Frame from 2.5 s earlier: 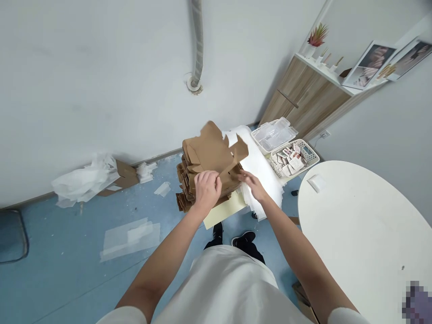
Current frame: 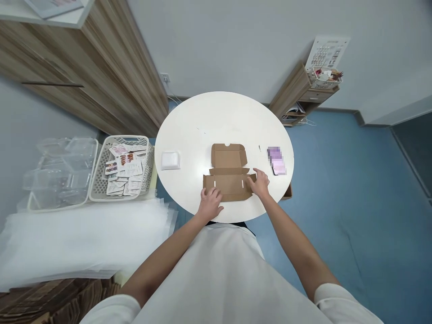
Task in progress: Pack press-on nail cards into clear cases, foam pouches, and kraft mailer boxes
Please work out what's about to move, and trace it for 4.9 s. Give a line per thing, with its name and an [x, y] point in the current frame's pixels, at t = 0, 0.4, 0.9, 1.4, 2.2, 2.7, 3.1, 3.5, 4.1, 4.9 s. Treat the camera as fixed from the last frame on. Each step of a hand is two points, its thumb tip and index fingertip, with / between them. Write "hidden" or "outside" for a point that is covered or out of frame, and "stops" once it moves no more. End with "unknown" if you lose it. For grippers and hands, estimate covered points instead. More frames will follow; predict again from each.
kraft cardboard mailer box: [229, 176] [229, 175] [232, 176] [230, 176] [225, 182] [222, 184] [221, 186] [221, 184] [223, 183] [235, 182]
left hand: [221, 207]/[223, 197] [213, 200]/[221, 196] [220, 198]/[223, 173] [218, 202]/[216, 177] [213, 197]/[208, 189] [206, 197]/[205, 191] [214, 204]/[206, 184] [215, 210]/[212, 183] [219, 210]/[214, 184] [230, 211]/[224, 184]
right hand: [250, 178]/[254, 170] [246, 163]/[245, 159] [249, 169]/[246, 164] [238, 200]/[237, 177] [231, 208]/[230, 183] unknown

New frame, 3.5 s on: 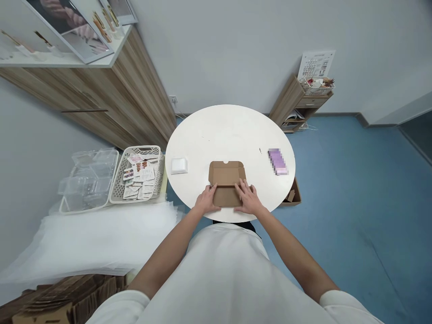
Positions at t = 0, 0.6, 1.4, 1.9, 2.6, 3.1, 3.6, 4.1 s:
kraft cardboard mailer box: [226, 184] [228, 184] [239, 182] [241, 178] [240, 170] stops
left hand: [221, 210]/[218, 184] [225, 209]/[220, 185] [236, 209]/[228, 184] [236, 199]/[232, 188] [235, 196]/[225, 183] [189, 181]/[179, 178] [172, 169]/[170, 167] [178, 173]/[179, 169]
right hand: [236, 208]/[238, 185] [245, 194]/[246, 188] [252, 194]/[253, 191] [257, 189]/[256, 184] [259, 185]/[260, 177] [219, 179]/[220, 172] [190, 167]/[194, 163] [190, 173]/[192, 167]

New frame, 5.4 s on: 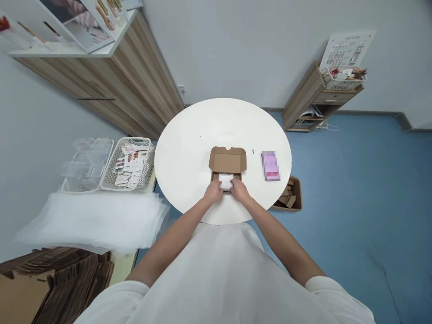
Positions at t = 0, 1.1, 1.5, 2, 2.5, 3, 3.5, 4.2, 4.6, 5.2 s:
kraft cardboard mailer box: [227, 168] [225, 166] [224, 177] [224, 181] [223, 181] [226, 179] [225, 177] [225, 176] [225, 181] [221, 194]
left hand: [221, 189]/[223, 182] [202, 161]/[211, 163] [201, 168]/[211, 172] [211, 184]/[206, 178] [210, 195]/[211, 182] [212, 182]/[213, 176] [212, 179]/[212, 173] [210, 177]/[210, 171] [210, 185]/[210, 178] [210, 198]/[204, 189]
right hand: [233, 188]/[229, 182] [248, 161]/[241, 160] [249, 167]/[240, 170] [238, 185]/[241, 180] [237, 195]/[239, 182] [243, 177]/[241, 174] [242, 171]/[244, 181] [242, 175]/[241, 170] [241, 185]/[240, 176] [236, 201]/[241, 191]

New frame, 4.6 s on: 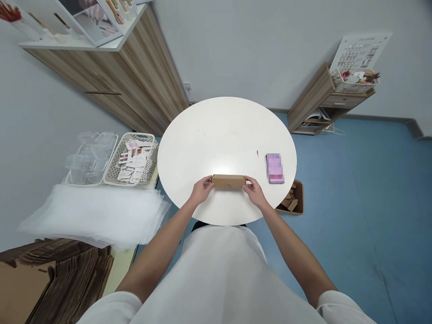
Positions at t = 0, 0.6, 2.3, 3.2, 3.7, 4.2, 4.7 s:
kraft cardboard mailer box: [228, 182] [223, 194] [319, 210] hidden hidden hidden hidden
left hand: [213, 185]/[213, 177] [212, 198]/[207, 188] [310, 204]/[300, 198] [246, 199]/[242, 192] [175, 202]/[175, 195] [143, 202]/[143, 198] [137, 174]/[134, 170]
right hand: [244, 187]/[244, 177] [238, 202]/[244, 192] unknown

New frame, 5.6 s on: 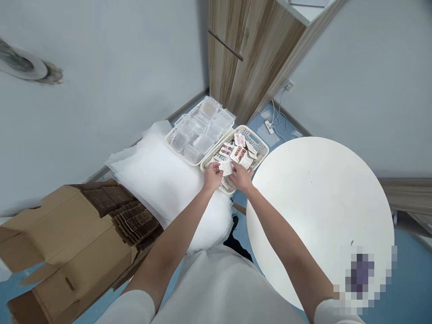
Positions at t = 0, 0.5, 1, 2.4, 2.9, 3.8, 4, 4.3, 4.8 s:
press-on nail card: [226, 167] [233, 176] [289, 241] [324, 286] [323, 285] [306, 261] [290, 236] [266, 209] [259, 199]
left hand: [223, 171]/[220, 165] [228, 180]/[225, 171] [281, 238]/[278, 219] [323, 285]/[320, 267] [324, 287]/[319, 268] [297, 268]/[306, 249] [282, 243]/[288, 225] [260, 216]/[263, 200] [255, 207]/[256, 192]
right hand: [230, 175]/[231, 164] [243, 182]/[236, 175] [300, 250]/[300, 235] [330, 308]/[333, 282] [326, 305]/[336, 280] [309, 277]/[315, 256] [293, 252]/[300, 234] [269, 220]/[275, 205] [262, 210]/[266, 197]

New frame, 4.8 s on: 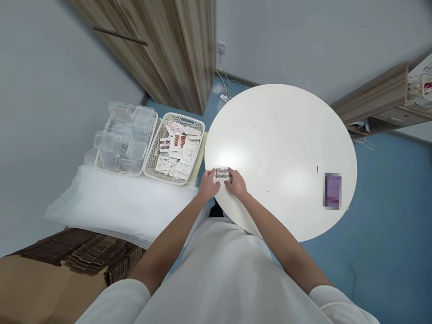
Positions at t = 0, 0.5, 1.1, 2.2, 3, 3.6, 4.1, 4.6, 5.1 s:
press-on nail card: [221, 174] [221, 174] [220, 167] stops
clear plastic case: hidden hidden hidden hidden hidden [101, 146] [108, 144] [116, 160] [191, 225]
left hand: [218, 183]/[216, 169] [216, 186]/[215, 170] [216, 180]/[214, 164] [213, 222]/[208, 210] [144, 237]/[142, 217] [99, 158]/[87, 150] [103, 153]/[99, 143] [110, 167]/[108, 159] [182, 233]/[182, 218]
right hand: [227, 182]/[227, 168] [226, 183]/[230, 174] [225, 176]/[230, 166] [248, 210]/[245, 205] [169, 207]/[168, 200] [120, 155]/[117, 143] [117, 152]/[113, 135] [122, 165]/[125, 146] [202, 233]/[206, 217]

